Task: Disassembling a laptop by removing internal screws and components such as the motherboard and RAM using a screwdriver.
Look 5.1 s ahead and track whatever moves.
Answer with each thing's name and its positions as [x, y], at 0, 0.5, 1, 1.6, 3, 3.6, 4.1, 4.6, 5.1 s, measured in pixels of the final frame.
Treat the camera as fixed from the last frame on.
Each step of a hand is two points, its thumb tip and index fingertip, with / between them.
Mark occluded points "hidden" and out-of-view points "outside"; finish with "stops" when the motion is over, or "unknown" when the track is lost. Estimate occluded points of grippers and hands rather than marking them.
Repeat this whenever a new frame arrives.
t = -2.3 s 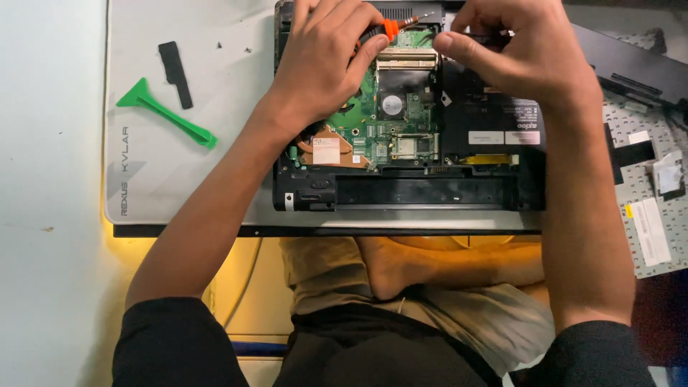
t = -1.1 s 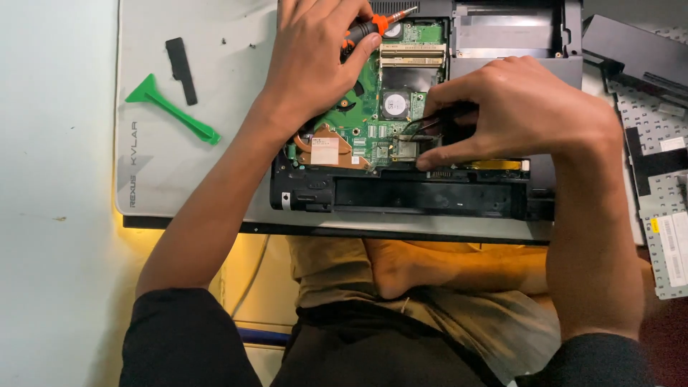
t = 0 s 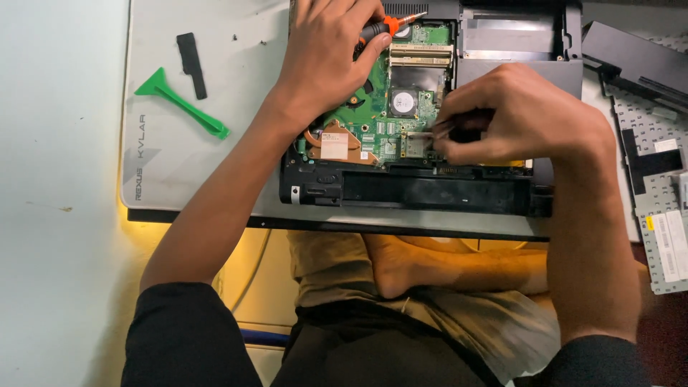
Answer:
orange and black screwdriver: [373, 31] [378, 13] [389, 29] [387, 25] [450, 83] [446, 92] [425, 106] [420, 99] [420, 92]
black curved tweezers: [451, 125] [512, 17] [534, 38] hidden hidden hidden hidden hidden hidden
left hand: [386, 32]/[377, 22] [386, 20]/[386, 4] [396, 30]/[408, 3] [395, 30]/[408, 3] [392, 147]/[375, 135] [386, 154]/[382, 129] [379, 127]/[391, 129] [384, 132]/[390, 127] [387, 132]/[393, 123]
right hand: [448, 151]/[447, 140] [500, 50]/[502, 31] [524, 47]/[532, 21] outside [462, 34]/[464, 48] [452, 61]/[459, 63] [417, 106]/[478, 123] [411, 108]/[450, 101] [402, 94]/[436, 103]

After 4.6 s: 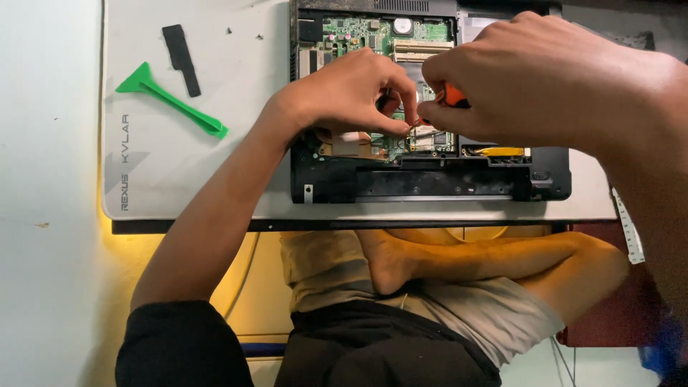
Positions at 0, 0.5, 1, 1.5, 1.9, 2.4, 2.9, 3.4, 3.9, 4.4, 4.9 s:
orange and black screwdriver: [446, 99] [449, 92] [436, 100] [449, 91] [441, 101] [430, 113] hidden hidden hidden hidden [459, 120]
left hand: [400, 132]/[405, 126] [401, 132]/[407, 123] [404, 133]/[413, 123] [403, 140]/[413, 127] [402, 139]/[401, 120] [405, 135]/[410, 123] [406, 151]/[410, 132] [411, 136]/[413, 134] [409, 138]/[410, 134] [415, 142]/[412, 134] [417, 137]/[411, 135]
right hand: [439, 109]/[474, 102] [432, 94]/[462, 103] [432, 104]/[446, 113] [450, 88]/[468, 101] [438, 115]/[457, 115] [450, 120]/[449, 118] [443, 121]/[484, 137] [445, 122]/[496, 137] [486, 123]/[483, 127] [443, 123]/[458, 134] [446, 121]/[458, 138]

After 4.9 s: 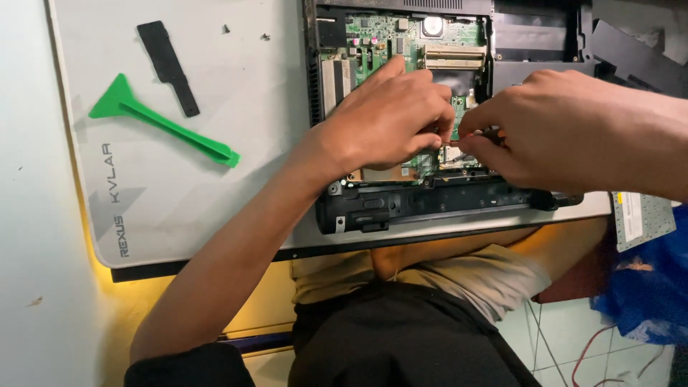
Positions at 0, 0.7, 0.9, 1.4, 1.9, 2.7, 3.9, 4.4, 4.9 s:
orange and black screwdriver: [492, 134] [494, 127] [499, 138] [482, 125] [493, 127] [499, 122] [509, 129] [551, 62] [525, 25]
left hand: [437, 144]/[432, 142] [434, 146]/[433, 146] [435, 148]/[434, 147] [433, 145]/[428, 135] [434, 152]/[432, 142] [458, 146]/[432, 142] [438, 141]/[444, 146] [454, 108]/[447, 108] [429, 64]/[418, 58]
right hand: [480, 136]/[487, 152] [472, 105]/[473, 99] [492, 95]/[534, 119] [471, 130]/[498, 97] [487, 101]/[516, 115] [496, 123]/[526, 98] [500, 132]/[525, 99] [557, 42]/[575, 21] [542, 17]/[561, 6]

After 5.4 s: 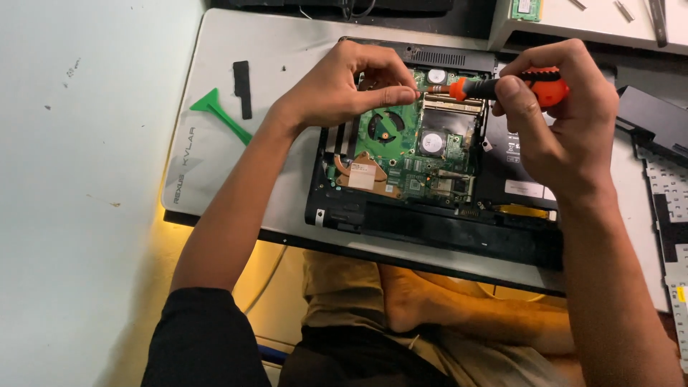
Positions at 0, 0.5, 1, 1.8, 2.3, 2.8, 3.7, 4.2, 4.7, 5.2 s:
orange and black screwdriver: [495, 89] [522, 96] [552, 108] [525, 144] [532, 133] [537, 104] [556, 76] [547, 94] [554, 99] [585, 128]
small wireless card: [451, 185] [451, 185] [451, 185] [451, 185] [451, 185] [451, 185] [451, 185] [463, 189] [446, 154] [462, 99]
tiny screw: hidden hidden hidden hidden [453, 154] [403, 117] [329, 63] stops
left hand: [412, 103]/[412, 97] [420, 110]/[417, 109] [449, 175]/[432, 173] [435, 163]/[437, 176] [448, 164]/[448, 161] [307, 63]/[310, 55] [455, 173]/[449, 156] [453, 200]/[445, 174] [433, 164]/[436, 142] [445, 110]/[456, 93]
right hand: [504, 83]/[517, 71] [544, 80]/[552, 76] [579, 84]/[585, 85] [527, 131]/[533, 122] [544, 113]/[551, 107] [555, 84]/[563, 77] [566, 80]/[584, 63] [558, 91]/[576, 98] [561, 90]/[575, 88] [559, 104]/[581, 104]

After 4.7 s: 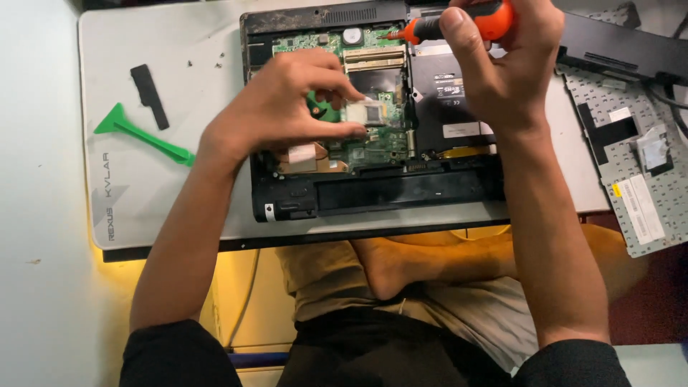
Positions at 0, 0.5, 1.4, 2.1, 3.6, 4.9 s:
orange and black screwdriver: [446, 26] [484, 47] [471, 25] outside outside outside
small wireless card: [365, 113] [363, 52] outside outside hidden hidden
left hand: [356, 126]/[352, 104] [346, 67]/[351, 46] [352, 30]/outside [357, 58]/[368, 26] [302, 4]/[301, 12] outside
right hand: [449, 14]/[462, 7] [452, 29]/[472, 23] [426, 5]/outside outside outside outside

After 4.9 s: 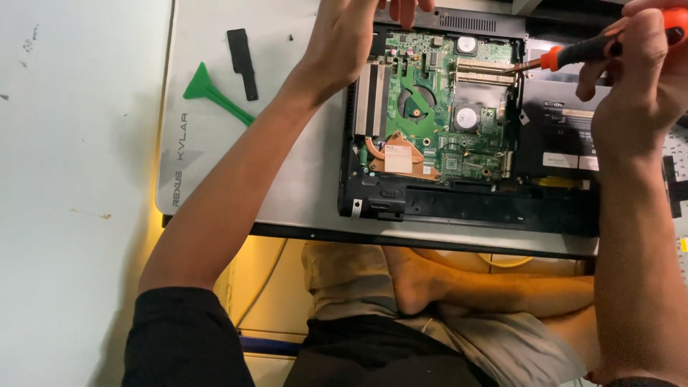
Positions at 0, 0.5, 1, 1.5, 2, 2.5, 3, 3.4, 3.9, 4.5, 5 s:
orange and black screwdriver: [597, 48] [585, 63] [463, 97] [460, 97] [434, 92] [418, 100] [431, 102] [425, 98] [429, 87] [428, 103] [428, 85]
left hand: outside/[426, 6] [392, 102]/[406, 85] [388, 126]/[411, 117] [393, 125]/[408, 117] [398, 125]/[421, 105] [399, 124]/[410, 114] [392, 125]/[406, 120] [401, 128]/[410, 112] [392, 121]/[396, 117] [403, 126]/[408, 111] [399, 128]/[411, 108]
right hand: [653, 19]/[628, 15] [624, 28]/[618, 29] [466, 80]/[482, 61] [447, 92]/[471, 66] [422, 83]/[486, 103] [415, 100]/[487, 118] [435, 106]/[498, 114] [438, 96]/[491, 109] [394, 99]/[426, 64] [438, 126]/[436, 83] [412, 69]/[457, 65]

